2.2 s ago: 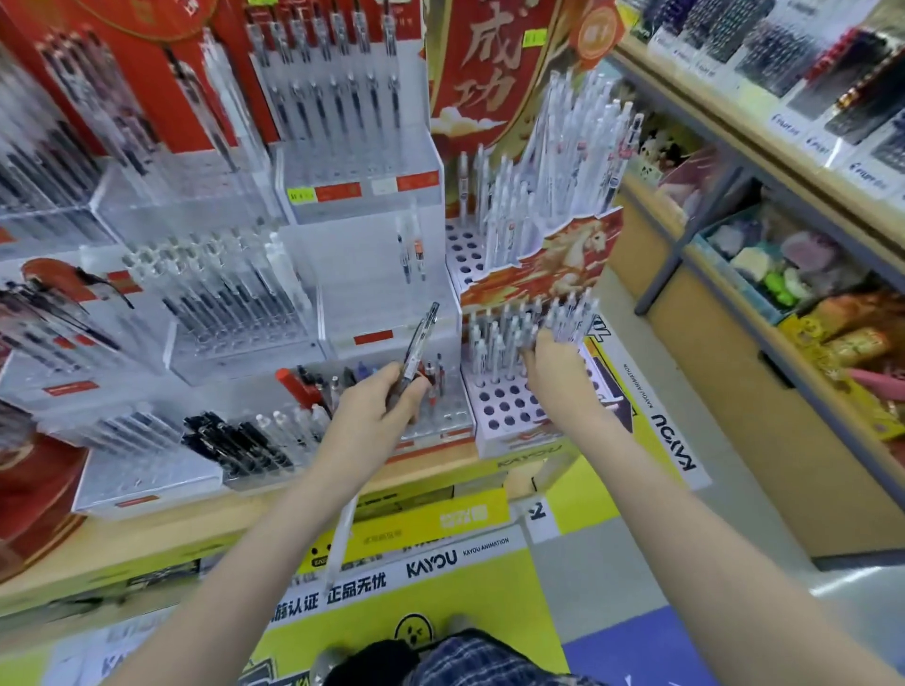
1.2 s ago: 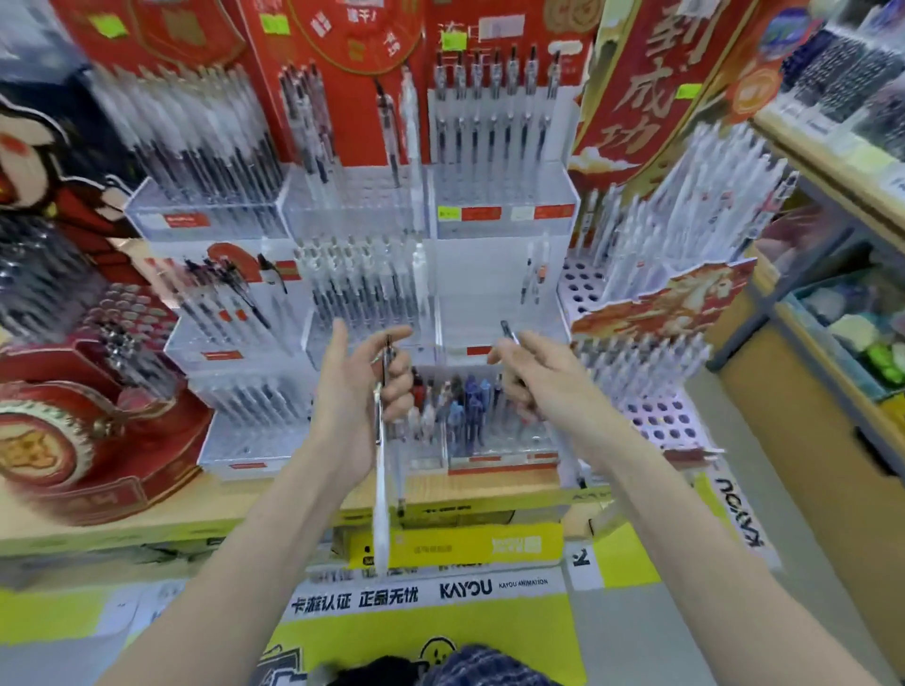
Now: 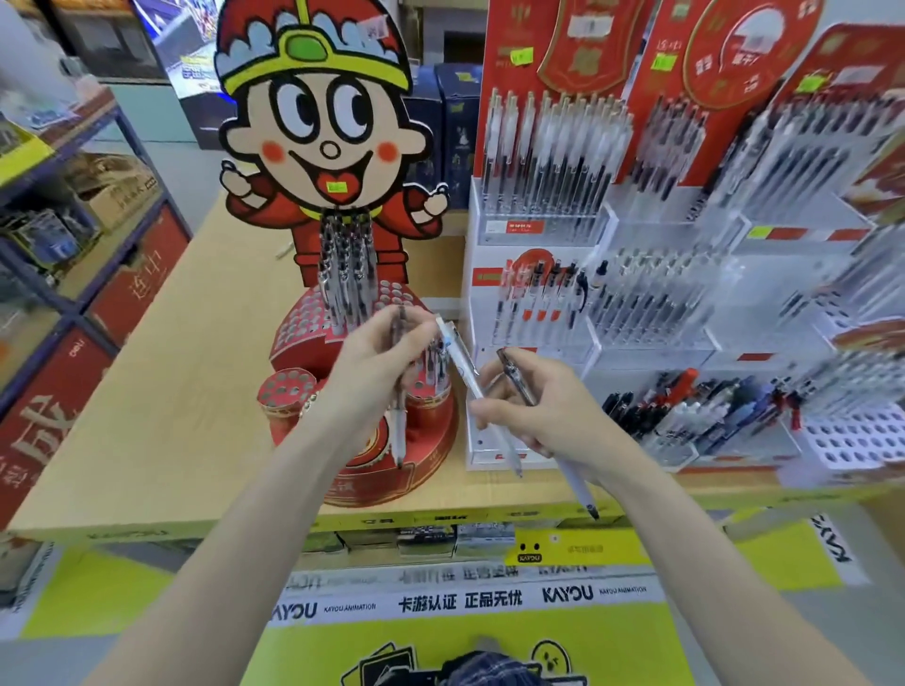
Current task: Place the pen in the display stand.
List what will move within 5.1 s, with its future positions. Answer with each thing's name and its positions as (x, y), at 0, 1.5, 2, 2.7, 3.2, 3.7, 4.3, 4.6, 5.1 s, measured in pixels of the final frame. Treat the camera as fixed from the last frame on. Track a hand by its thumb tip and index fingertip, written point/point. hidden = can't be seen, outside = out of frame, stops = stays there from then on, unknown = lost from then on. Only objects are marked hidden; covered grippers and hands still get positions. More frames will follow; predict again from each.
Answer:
frosted pen with dark clip: (547, 431) (894, 401) outside (483, 359) (410, 340) (407, 347) hidden hidden hidden
white gel pen: (474, 389) (879, 406) hidden hidden hidden hidden hidden hidden hidden
frosted pen with dark clip: (397, 389) hidden (844, 344) (422, 390) (275, 408) (288, 400) (275, 364) (330, 351) (370, 381)
left hand: (432, 326)/(434, 331) (864, 387)/(881, 359) (850, 346)/(862, 328) (455, 382)/(466, 385) (357, 394)/(351, 362) (344, 394)/(353, 369) (290, 325)/(307, 303) (310, 316)/(321, 307) (368, 338)/(377, 331)
right hand: (468, 403)/(484, 389) (883, 389)/(887, 396) outside (496, 327)/(491, 350) (408, 325)/(422, 340) (405, 338)/(414, 348) (310, 374)/(311, 382) (333, 397)/(328, 399) (354, 385)/(363, 389)

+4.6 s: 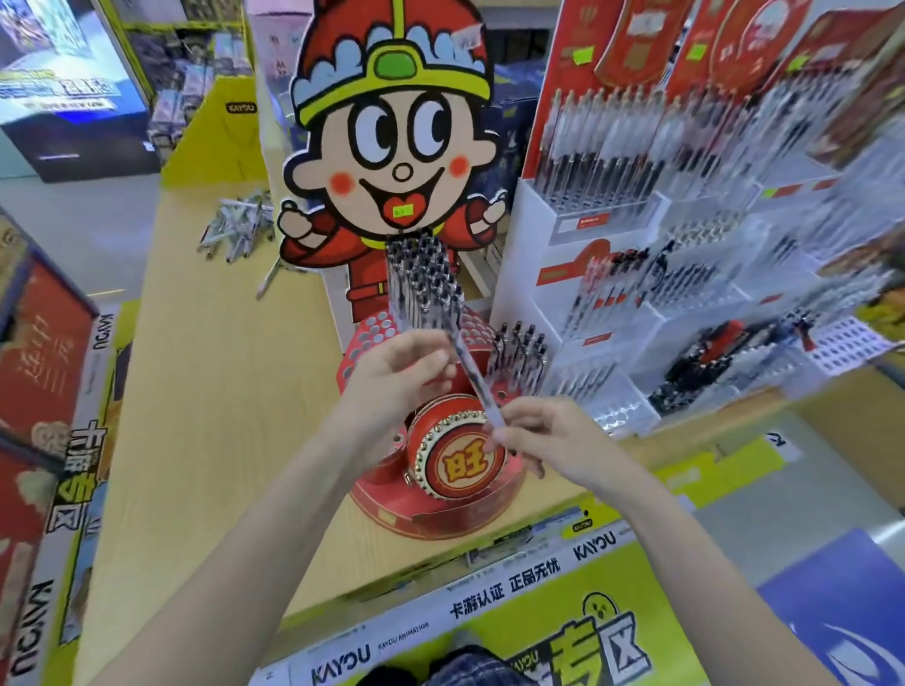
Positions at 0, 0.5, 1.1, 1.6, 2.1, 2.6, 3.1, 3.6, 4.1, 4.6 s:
frosted pen with dark clip: (478, 385) (525, 404) (528, 367) (510, 370) hidden hidden hidden hidden hidden hidden
small bunch of gel pens: hidden hidden hidden hidden hidden (287, 259) (310, 256) (318, 267) (169, 315) (233, 453)
frosted pen with dark clip: hidden hidden hidden hidden hidden hidden (272, 270) (294, 284) (167, 294) (195, 382)
left hand: (448, 354)/(461, 342) (512, 362)/(523, 353) (474, 372)/(498, 306) (470, 375)/(492, 312) (327, 396)/(334, 360) (152, 340)/(164, 326) (237, 288)/(246, 258) (288, 280)/(299, 270) (186, 299)/(200, 303) (241, 384)/(246, 412)
right hand: (489, 431)/(484, 433) (501, 412)/(516, 413) (522, 354)/(520, 369) (517, 363)/(520, 366) (357, 364)/(362, 351) (235, 298)/(274, 299) (314, 267)/(321, 251) (318, 285)/(320, 278) (173, 327)/(169, 333) (242, 439)/(222, 461)

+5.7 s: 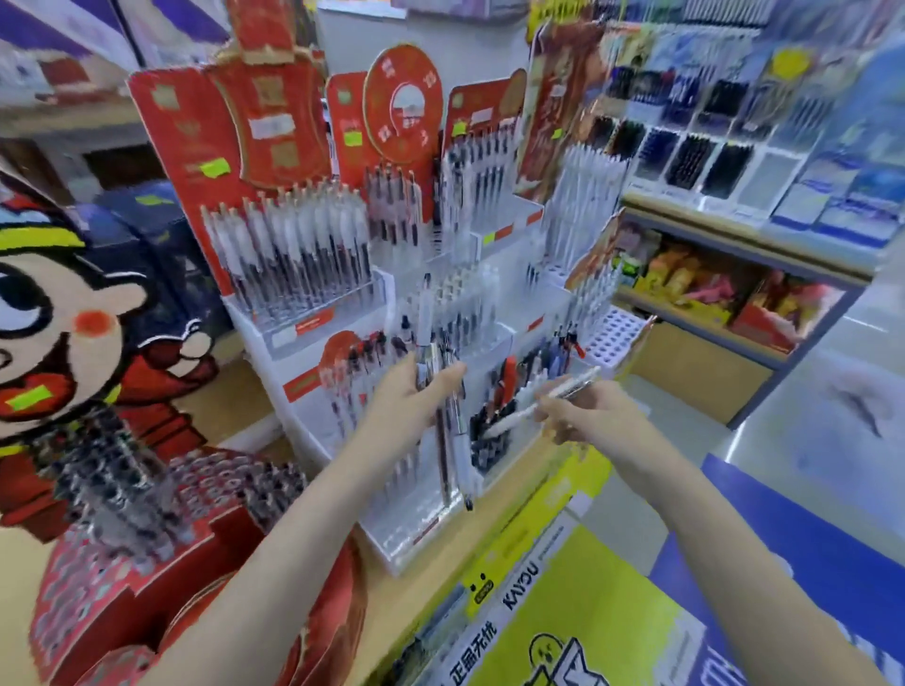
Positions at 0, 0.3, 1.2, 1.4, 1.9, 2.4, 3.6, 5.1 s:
small bunch of gel pens: (444, 417) (497, 321) (591, 293) (603, 290) (606, 287) (614, 272) outside outside
frosted pen with dark clip: (424, 332) (480, 258) (559, 254) (571, 253) (574, 255) (589, 239) (34, 685) (152, 576)
white gel pen: (540, 403) (558, 323) (642, 270) (630, 271) (615, 300) hidden hidden hidden
frosted pen with dark clip: hidden hidden hidden hidden hidden (615, 281) (283, 535) hidden
frosted pen with dark clip: hidden hidden hidden hidden hidden hidden outside (319, 477)
left hand: (461, 352)/(429, 333) (500, 280)/(494, 298) (572, 264)/(560, 286) (580, 267)/(575, 286) (585, 269)/(580, 290) (612, 249)/(595, 269) (131, 647)/(150, 652) (203, 586)/(196, 573)
right hand: (536, 399)/(533, 410) (560, 315)/(554, 320) (641, 268)/(650, 279) (628, 269)/(635, 279) (609, 296)/(615, 306) (616, 285)/(620, 281) (278, 513)/(315, 514) (303, 473)/(318, 463)

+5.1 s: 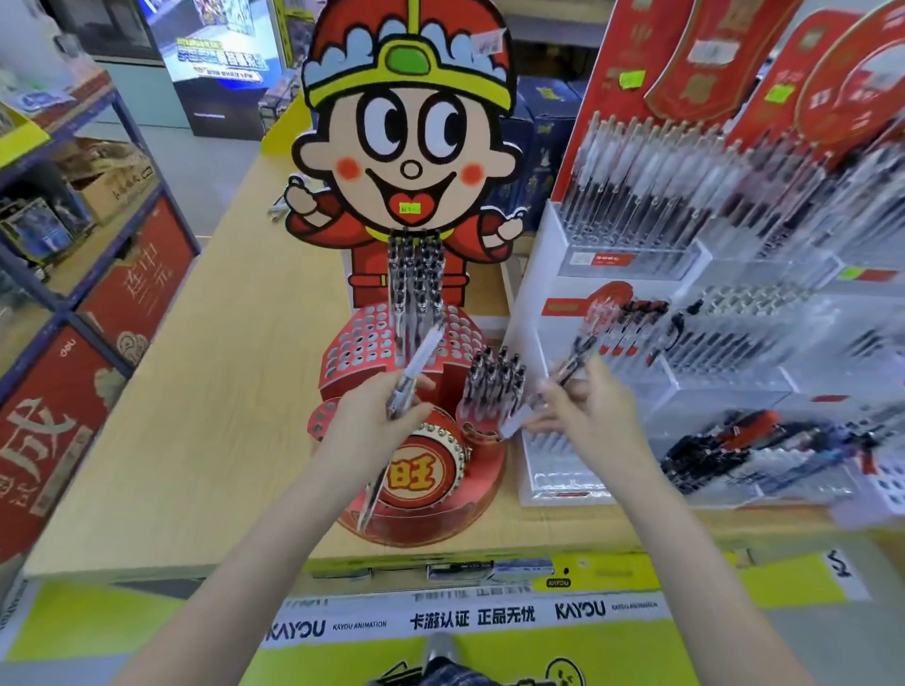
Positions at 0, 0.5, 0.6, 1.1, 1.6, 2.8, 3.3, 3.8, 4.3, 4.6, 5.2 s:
small bunch of gel pens: (389, 438) (392, 455) (392, 456) (401, 442) (399, 405) hidden hidden hidden hidden hidden hidden
frosted pen with dark clip: (414, 371) (409, 381) (404, 379) (392, 376) (374, 367) (419, 360) (429, 358) (572, 198) (567, 202) (568, 204) (607, 235)
frosted pen with dark clip: (546, 388) (492, 394) (486, 394) (476, 403) hidden hidden hidden hidden hidden hidden hidden
clear pen with orange band: hidden hidden hidden hidden (426, 447) (489, 432) (569, 391) (737, 131) (724, 169) (685, 207) hidden
left hand: (430, 401)/(432, 390) (426, 407)/(428, 400) (426, 405)/(427, 398) (411, 411)/(424, 386) (412, 390)/(429, 359) (472, 393)/(476, 377) (455, 383)/(467, 375) (575, 231)/(581, 225) (574, 237)/(579, 236) (575, 235)/(579, 236) (578, 236)/(586, 220)
right hand: (537, 376)/(550, 377) (484, 386)/(501, 410) (480, 376)/(494, 399) (466, 387)/(477, 396) (419, 451)/(425, 449) (472, 422)/(477, 405) (585, 379)/(587, 379) (729, 119)/(735, 132) (722, 145)/(728, 157) (684, 189)/(679, 216) (664, 239)/(656, 239)

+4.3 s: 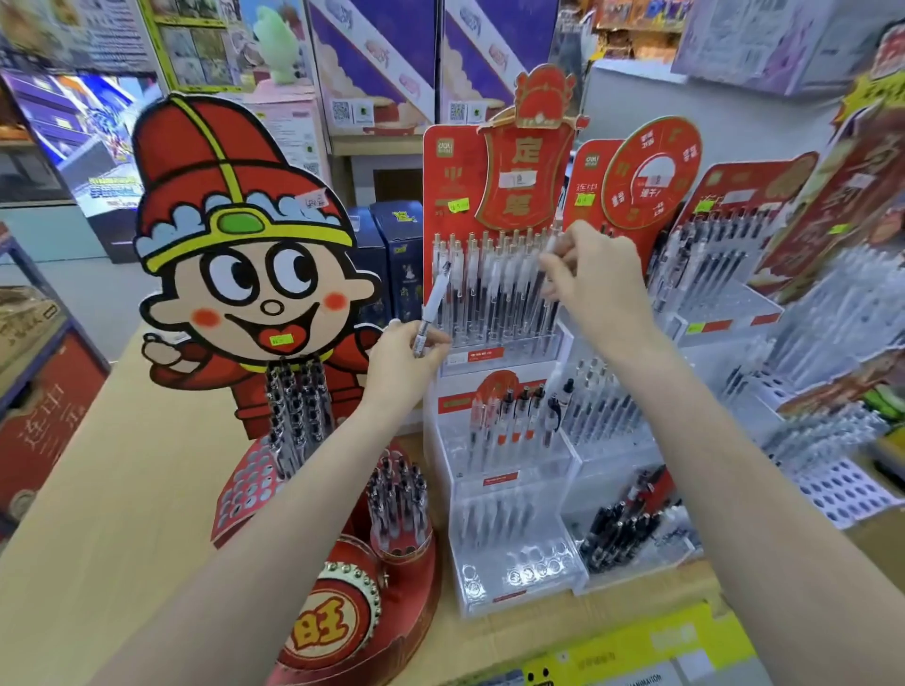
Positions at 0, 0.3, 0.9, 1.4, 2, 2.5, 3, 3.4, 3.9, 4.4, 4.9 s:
frosted pen with dark clip: (430, 311) (431, 313) (453, 347) (409, 445) (408, 518) (408, 518) hidden hidden hidden hidden hidden
clear pen with orange band: (550, 269) (534, 299) hidden hidden hidden hidden hidden hidden hidden hidden hidden
bunch of clear and white pens: hidden hidden hidden hidden hidden hidden hidden hidden (157, 321) (197, 313) (165, 334)
few frosted gel pens: hidden hidden hidden hidden hidden hidden hidden hidden (188, 332) (220, 326) (198, 343)
left hand: (444, 340)/(448, 339) (444, 339)/(448, 339) (423, 355)/(428, 339) (403, 429)/(407, 423) (356, 544)/(385, 490) (343, 548)/(376, 492) (135, 573)/(162, 529) outside (136, 345)/(144, 339) (196, 350)/(190, 342) (169, 343)/(170, 347)
right hand: (541, 251)/(552, 258) (529, 285)/(532, 308) (505, 342)/(500, 343) (422, 471)/(419, 438) (411, 515)/(425, 524) (416, 514)/(420, 510) (128, 510)/(172, 494) (78, 524)/(107, 511) (178, 361)/(216, 353) (220, 342)/(245, 332) (206, 366)/(204, 359)

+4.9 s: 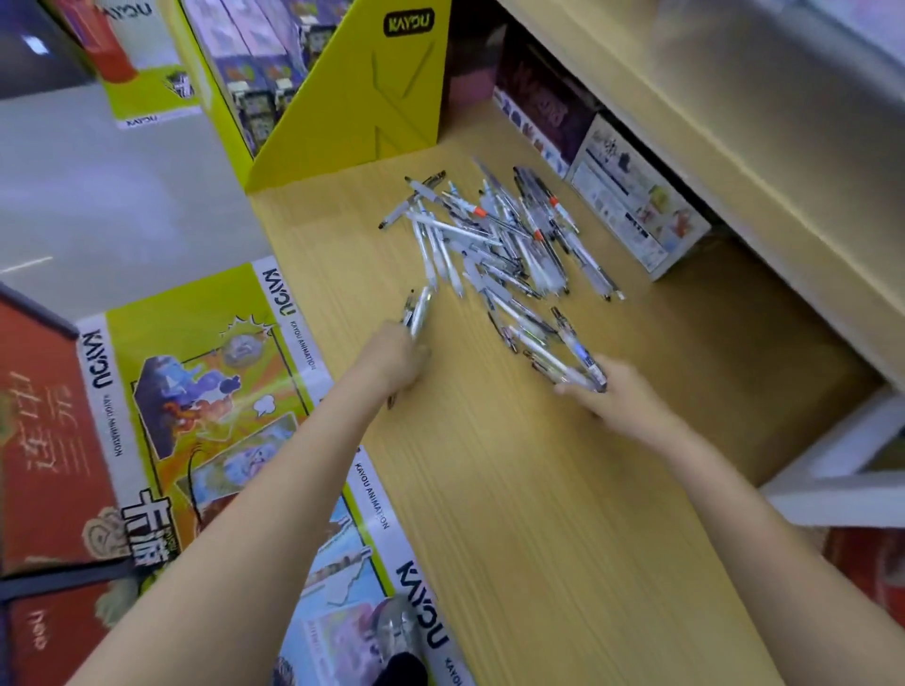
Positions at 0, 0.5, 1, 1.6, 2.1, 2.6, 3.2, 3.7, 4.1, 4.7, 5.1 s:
bunch of clear and white pens: (412, 328) outside hidden outside outside outside outside outside outside outside outside
few frosted gel pens: (568, 356) outside hidden outside outside outside outside outside outside outside outside
left hand: (417, 343)/(398, 342) (832, 684)/(800, 659) unknown
right hand: (552, 384)/(578, 381) outside unknown

